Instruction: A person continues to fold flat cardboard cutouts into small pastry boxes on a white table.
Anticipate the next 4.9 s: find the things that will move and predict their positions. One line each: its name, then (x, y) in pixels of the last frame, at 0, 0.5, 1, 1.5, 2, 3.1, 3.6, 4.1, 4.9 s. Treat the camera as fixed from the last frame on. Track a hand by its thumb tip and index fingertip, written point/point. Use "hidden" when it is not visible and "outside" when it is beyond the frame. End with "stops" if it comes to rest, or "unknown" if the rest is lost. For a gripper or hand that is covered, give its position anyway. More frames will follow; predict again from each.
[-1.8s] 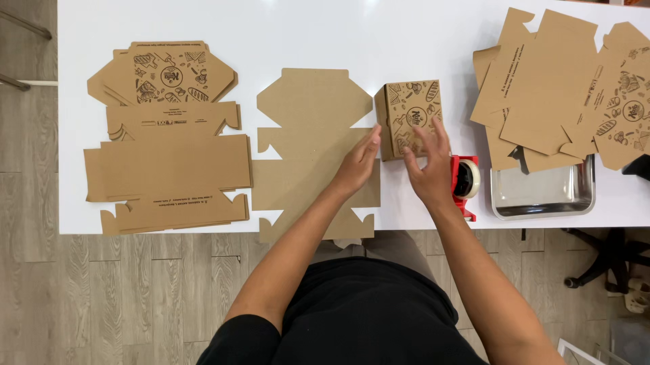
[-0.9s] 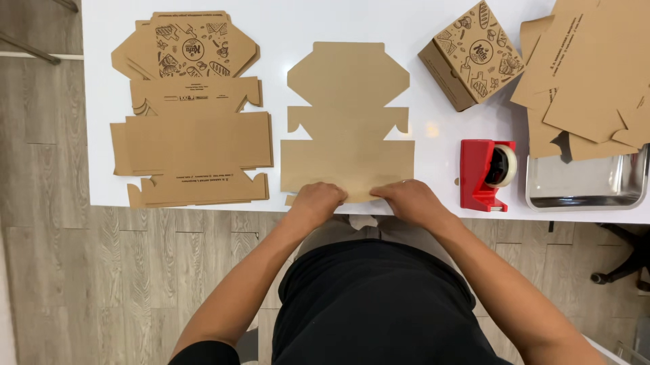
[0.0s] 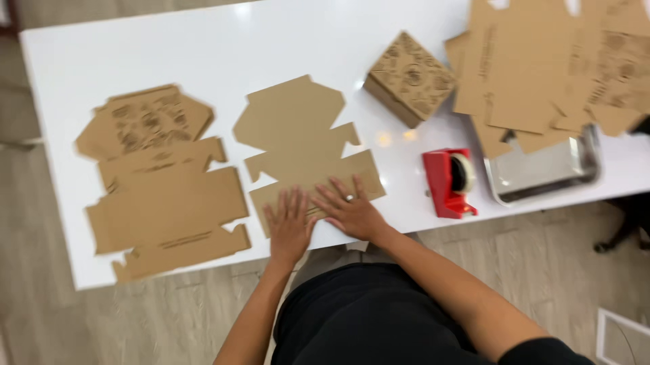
plain brown cardboard cutout: (305, 157) (332, 159) (327, 140) (344, 139) stops
stack of printed cardboard cutouts: (162, 182) (162, 182) (186, 226) (168, 293) (180, 279) (172, 218) hidden hidden outside
white cabinet door: hidden hidden hidden hidden hidden hidden hidden (185, 259) (205, 308)
left hand: (317, 217)/(306, 192) (204, 235)/(155, 266) (212, 280)/(204, 285) (180, 362)/(174, 357) outside (23, 274)/(39, 261) (231, 296)/(244, 284) (251, 272)/(253, 246) (234, 356)/(232, 341)
right hand: (323, 219)/(311, 199) (352, 225)/(337, 205) (352, 212)/(336, 182) (332, 201)/(323, 166) (259, 217)/(265, 196) (260, 237)/(265, 234) unknown

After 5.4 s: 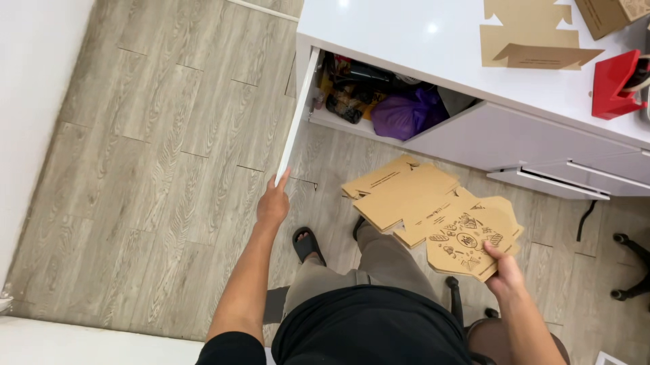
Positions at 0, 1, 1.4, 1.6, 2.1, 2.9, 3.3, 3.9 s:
stack of printed cardboard cutouts: (435, 216) (394, 142) (374, 172) (375, 172) (375, 154) (355, 140) (366, 127) (375, 50)
white cabinet door: (300, 114) (294, 141) stops
left hand: (281, 196)/(288, 169) (352, 171)/(331, 173) (356, 167)/(351, 169) (358, 177)/(356, 182) (375, 167)/(377, 170) (369, 155)/(367, 150) (374, 157)/(382, 157) (389, 51)/(378, 47)
right hand: (483, 241)/(487, 236) (445, 159)/(441, 159) (426, 199)/(419, 199) (425, 200)/(420, 200) (416, 171)/(411, 171) (393, 154)/(385, 155) (418, 144)/(420, 133) (432, 108)/(431, 101)

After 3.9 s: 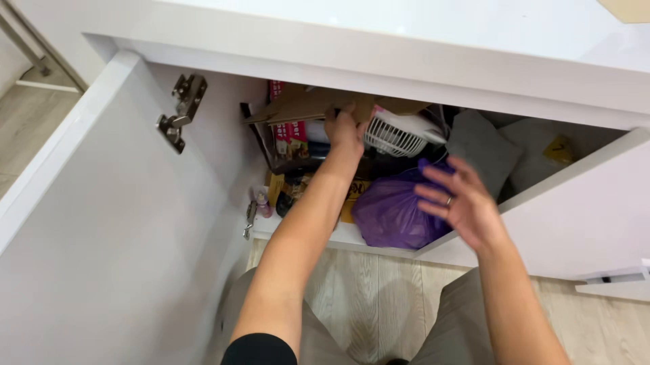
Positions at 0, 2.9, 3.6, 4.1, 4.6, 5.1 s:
white cabinet door: (122, 223) hidden (342, 150) hidden hidden hidden
right hand: (459, 175)/(452, 163) outside outside outside outside outside

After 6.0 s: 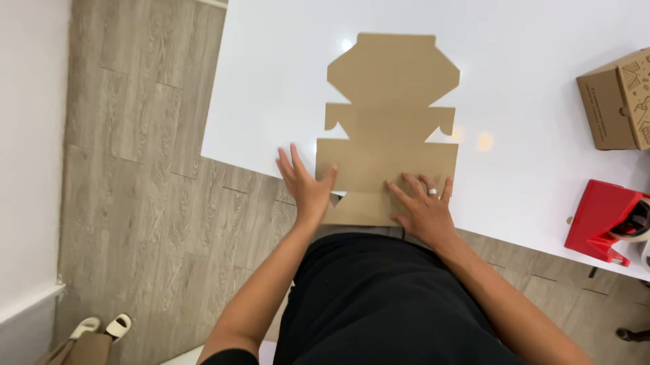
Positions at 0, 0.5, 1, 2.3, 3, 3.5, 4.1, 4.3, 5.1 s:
plain brown cardboard cutout: (389, 130) (364, 127) (399, 119) (393, 115) (390, 113) (399, 120) (399, 122) (399, 123) (429, 132)
left hand: (333, 166)/(290, 141) (328, 184)/(318, 157) (368, 174)/(354, 130) (378, 150)/(378, 122) (380, 149)/(380, 121) (382, 157)/(388, 129) (387, 162)/(392, 133) (386, 162)/(392, 133) (357, 153)/(373, 132)
right hand: (394, 217)/(387, 184) (373, 211)/(358, 183) (390, 195)/(383, 162) (400, 186)/(392, 157) (468, 159)/(486, 146) (467, 156)/(462, 154) (400, 163)/(423, 143) (404, 159)/(425, 134) (435, 157)/(447, 139)

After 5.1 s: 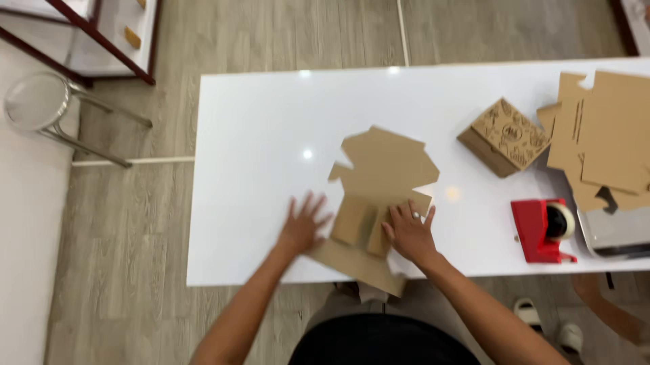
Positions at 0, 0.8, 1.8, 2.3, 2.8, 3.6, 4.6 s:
plain brown cardboard cutout: (377, 206) (334, 225) (342, 223) (346, 223) (351, 217) (354, 206) (330, 233)
left hand: (322, 240)/(330, 220) (343, 278)/(356, 262) (357, 253)/(359, 252) (362, 248)/(360, 227) (371, 263)/(378, 233) (384, 247)/(382, 245) (373, 261)/(375, 259)
right hand: (384, 224)/(389, 207) (392, 287)/(372, 260) (409, 242)/(407, 242) (408, 247)/(404, 240) (402, 255)/(400, 254) (412, 252)/(412, 253) (403, 259)/(400, 259)

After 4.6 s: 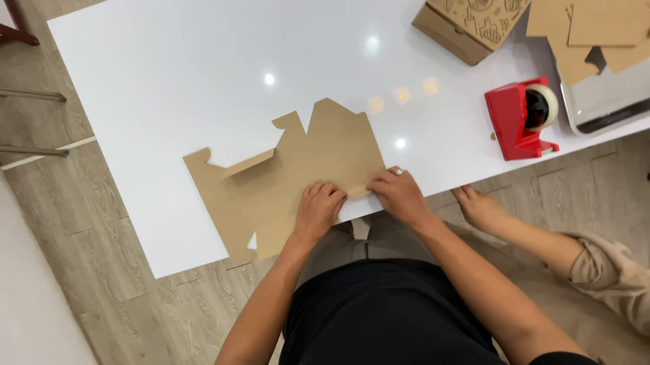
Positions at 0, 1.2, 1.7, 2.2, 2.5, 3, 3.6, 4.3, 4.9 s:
plain brown cardboard cutout: (287, 180) (198, 170) (208, 183) (234, 141) (246, 137) (234, 130) (234, 132) (243, 135) (222, 137)
left hand: (342, 198)/(344, 195) (243, 207)/(231, 184) (230, 229)/(228, 231) (227, 250)/(233, 237) (224, 228)/(233, 225) (222, 216)/(217, 215) (220, 213)/(209, 203) (234, 223)/(238, 224) (206, 229)/(211, 218)
right hand: (374, 188)/(370, 188) (273, 206)/(283, 201) (300, 229)/(276, 204) (266, 228)/(267, 227) (262, 233)/(258, 230) (264, 224)/(268, 220) (263, 224)/(278, 214) (278, 207)/(307, 192) (268, 206)/(279, 199)

